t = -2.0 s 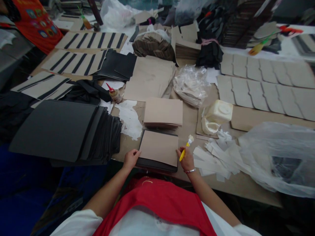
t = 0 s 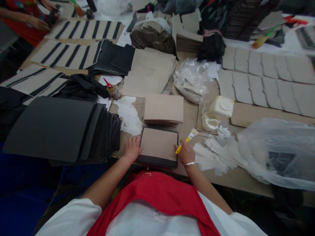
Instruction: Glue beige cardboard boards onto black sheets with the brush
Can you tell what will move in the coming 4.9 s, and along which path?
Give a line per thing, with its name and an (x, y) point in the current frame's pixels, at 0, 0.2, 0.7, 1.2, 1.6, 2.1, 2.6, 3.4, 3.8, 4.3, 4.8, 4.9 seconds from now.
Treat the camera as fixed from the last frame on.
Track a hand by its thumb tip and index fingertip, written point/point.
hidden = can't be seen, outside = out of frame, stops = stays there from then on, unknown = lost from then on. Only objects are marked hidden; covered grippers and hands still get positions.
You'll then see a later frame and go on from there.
yellow-handled glue brush: (186, 141) (190, 139) (165, 132) (194, 143) (182, 137) (194, 166) (197, 166) (205, 168) (218, 163) (218, 153) (187, 147) (187, 147)
white translucent strip: hidden hidden hidden hidden hidden hidden hidden (197, 162) (200, 159) (189, 150) (171, 149) (167, 149)
left hand: (142, 146)/(141, 140) (154, 149)/(157, 141) (156, 152)/(158, 143) (158, 152)/(161, 142) (158, 152)/(161, 142) (159, 153)/(160, 147) (170, 159)/(173, 152) (189, 164)/(192, 154) (198, 161)/(193, 162) (179, 151)/(178, 155) (166, 150)/(165, 152) (162, 149)/(161, 151)
right hand: (177, 145)/(181, 141) (185, 139)/(184, 135) (163, 130)/(162, 131) (186, 143)/(185, 137) (177, 141)/(174, 136) (193, 166)/(192, 162) (195, 165)/(192, 160) (200, 165)/(198, 161) (211, 159)/(211, 155) (209, 150)/(213, 148) (178, 151)/(179, 148) (179, 150)/(180, 147)

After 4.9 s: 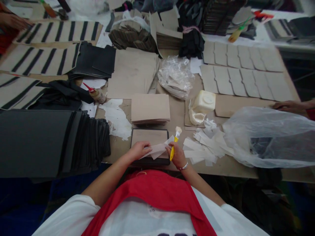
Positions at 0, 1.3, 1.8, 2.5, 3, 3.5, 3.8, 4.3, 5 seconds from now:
yellow-handled glue brush: (175, 144) (170, 132) (165, 136) (180, 142) (175, 144) (180, 144) (193, 143) (194, 140) (145, 133)
white translucent strip: (157, 148) (149, 133) (151, 134) (151, 134) (151, 134) (151, 134) hidden hidden hidden
white translucent strip: (160, 151) (161, 152) (165, 147) (165, 149) (164, 149) (166, 150) (182, 149) (184, 153) hidden
black sheet: (25, 143) (25, 143) (25, 143) (36, 141) (65, 145) (96, 150) (150, 148) stops
left hand: (151, 149)/(151, 151) (136, 131)/(133, 128) (154, 146)/(152, 135) outside unknown
right hand: (167, 148)/(169, 145) (163, 134)/(166, 130) (161, 140)/(158, 135) (172, 147)/(174, 143) (170, 149)/(169, 145) (170, 146)/(174, 143) (187, 145)/(188, 141) (193, 139)/(192, 135) (143, 133)/(144, 133)

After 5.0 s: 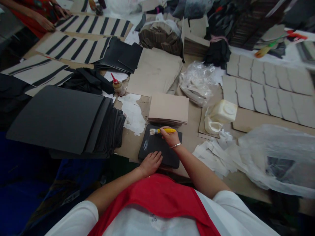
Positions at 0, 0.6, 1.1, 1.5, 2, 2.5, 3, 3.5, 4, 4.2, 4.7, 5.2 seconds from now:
yellow-handled glue brush: (163, 131) (193, 161) (168, 101) (197, 95) (212, 126) (201, 124) (211, 145) (193, 143) (188, 141) (190, 141) (189, 142) (188, 139)
beige cardboard board: (169, 108) (169, 108) (169, 108) (169, 108) (170, 109) (175, 97) (178, 137) (165, 144) (162, 143) stops
left hand: (158, 163)/(163, 158) (161, 162)/(163, 158) (177, 130)/(179, 119) (176, 122)/(179, 117) (176, 120)/(173, 118) (169, 106)/(165, 106) (155, 135)/(154, 133) (146, 143)/(144, 146) (145, 143)/(144, 145) stops
right hand: (161, 131)/(160, 131) (191, 158)/(189, 161) (164, 98)/(164, 101) (196, 91)/(193, 95) (211, 124)/(208, 124) (194, 124)/(194, 123) (201, 145)/(203, 144) (185, 145)/(185, 144) (182, 142)/(182, 141) (182, 142)/(182, 142) (182, 143)/(183, 142) (179, 142)/(181, 140)

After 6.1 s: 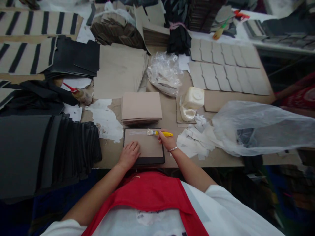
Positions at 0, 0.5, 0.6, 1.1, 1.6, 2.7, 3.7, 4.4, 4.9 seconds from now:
yellow-handled glue brush: (160, 133) (183, 152) (181, 152) (181, 145) (184, 145) (172, 134) (163, 128) (169, 130) (163, 134)
white translucent strip: hidden hidden hidden hidden (177, 151) (149, 139) (143, 132) stops
left hand: (139, 152)/(141, 146) (141, 152)/(141, 146) (141, 152)/(141, 147) (158, 156)/(158, 149) (162, 156)/(164, 151) (145, 140)/(142, 142) (128, 131)/(126, 129) (146, 141)/(146, 131) (114, 162)/(114, 151)
right hand: (158, 131)/(157, 132) (177, 153)/(179, 149) (176, 153)/(176, 150) (177, 146)/(178, 143) (180, 146)/(180, 143) (164, 137)/(166, 135) (156, 132)/(158, 128) (159, 135)/(160, 130) (154, 141)/(154, 134)

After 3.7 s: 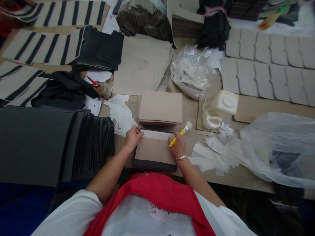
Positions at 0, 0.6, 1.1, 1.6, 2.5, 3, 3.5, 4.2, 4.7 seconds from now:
yellow-handled glue brush: (180, 134) (186, 137) (180, 143) (161, 152) (167, 157) (195, 155) (177, 130) (154, 98) (195, 105)
black sheet: (27, 144) (27, 144) (27, 144) (37, 144) outside (158, 154) (157, 153) (157, 156) (157, 156)
left hand: (142, 133)/(140, 130) (159, 146)/(160, 135) (126, 168)/(127, 156) outside outside (138, 161)/(136, 157) (142, 151)/(139, 143) (167, 130)/(168, 117) (166, 123)/(168, 117)
right hand: (171, 138)/(174, 133) (174, 141)/(176, 136) (169, 148)/(169, 142) (151, 161)/(149, 156) (153, 167)/(153, 158) (181, 157)/(187, 151) unknown

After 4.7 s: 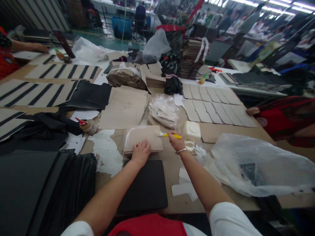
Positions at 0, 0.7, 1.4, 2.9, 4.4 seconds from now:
yellow-handled glue brush: (168, 135) (187, 161) (180, 180) (168, 175) (142, 171)
beige cardboard board: (143, 138) (143, 137) (147, 179) (143, 180) (142, 181)
left hand: (149, 152)/(150, 146) (144, 148)/(144, 147) (124, 188)/(123, 185) (122, 189)/(119, 194) (136, 195)/(140, 186)
right hand: (169, 134)/(168, 138) (185, 163)/(181, 156) (171, 186)/(174, 181) (162, 184)/(162, 179) (139, 169)/(140, 169)

